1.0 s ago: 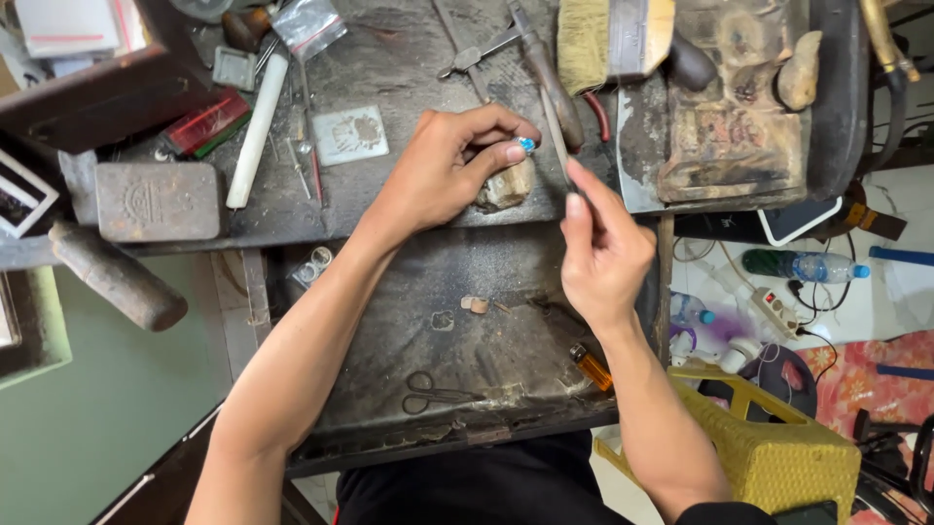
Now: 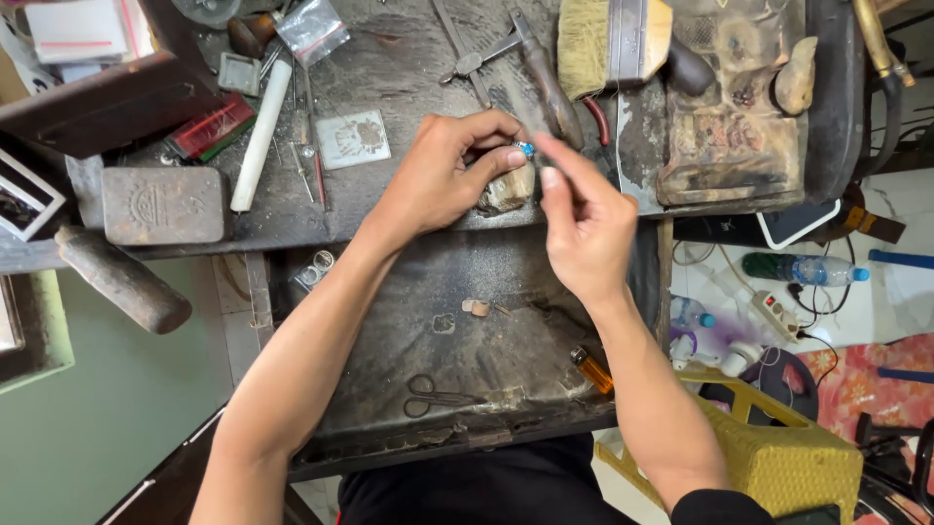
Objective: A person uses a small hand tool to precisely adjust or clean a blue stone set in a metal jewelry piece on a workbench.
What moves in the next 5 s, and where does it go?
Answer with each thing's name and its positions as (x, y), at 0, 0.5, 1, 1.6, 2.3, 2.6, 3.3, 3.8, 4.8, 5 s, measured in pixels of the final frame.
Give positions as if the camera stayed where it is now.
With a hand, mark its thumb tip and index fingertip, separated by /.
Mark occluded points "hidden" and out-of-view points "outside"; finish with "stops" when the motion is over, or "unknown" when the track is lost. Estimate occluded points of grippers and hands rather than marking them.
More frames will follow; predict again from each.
thin metal needle file: (537, 157) (569, 178) (524, 185) (513, 187) (513, 176) (500, 199) (527, 149) (526, 156) (507, 194) (515, 185)
left hand: (528, 154)/(534, 143) (529, 162)/(535, 124) (514, 150)/(511, 131) (515, 158)/(512, 157) (516, 161)/(512, 160) (516, 160)/(512, 159) (502, 156)/(512, 158) (504, 154)/(516, 158) (515, 162)/(514, 158) (515, 161)/(514, 154)
right hand: (553, 170)/(536, 141) (568, 241)/(573, 204) (524, 247)/(532, 209) (495, 248)/(503, 211) (481, 243)/(493, 212) (471, 257)/(484, 225) (495, 208)/(508, 178) (483, 207)/(502, 191) (490, 256)/(495, 225) (501, 245)/(504, 213)

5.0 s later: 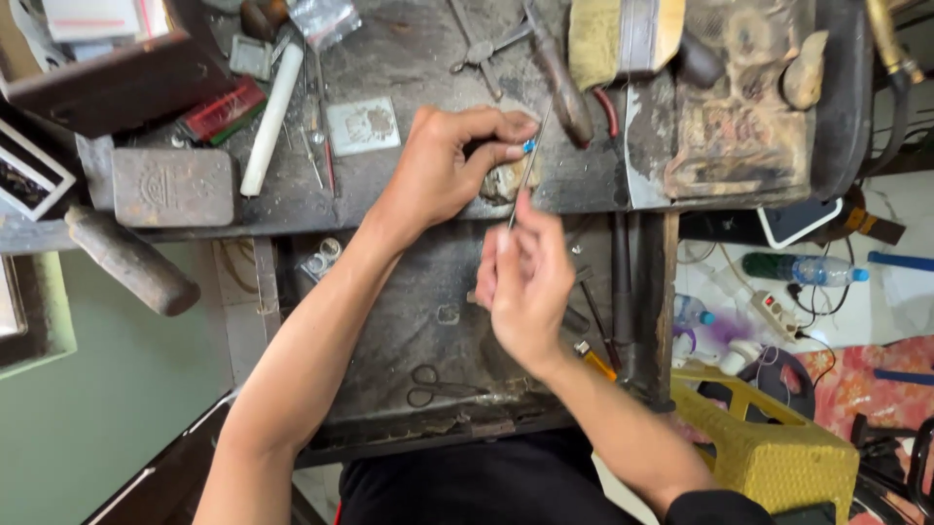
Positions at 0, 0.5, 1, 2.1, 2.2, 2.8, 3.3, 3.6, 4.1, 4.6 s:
thin metal needle file: (525, 175) (534, 144) (533, 165) (538, 139) (539, 139) (541, 150) (549, 162) (529, 126) (542, 145) (547, 147)
left hand: (526, 150)/(526, 144) (526, 151)/(526, 144) (517, 149)/(522, 147) (528, 141)/(522, 136) (525, 142)/(522, 135) (527, 143)/(522, 136) (523, 142)/(523, 133) (527, 145)/(504, 144) (526, 144)/(529, 131) (522, 144)/(534, 131)
right hand: (510, 235)/(514, 203) (528, 215)/(525, 184) (523, 231)/(518, 214) (556, 188)/(548, 146) (560, 177)/(548, 140) (564, 189)/(553, 151) (577, 209)/(569, 176) (561, 161)/(541, 131) (573, 174)/(554, 146) (586, 179)/(570, 158)

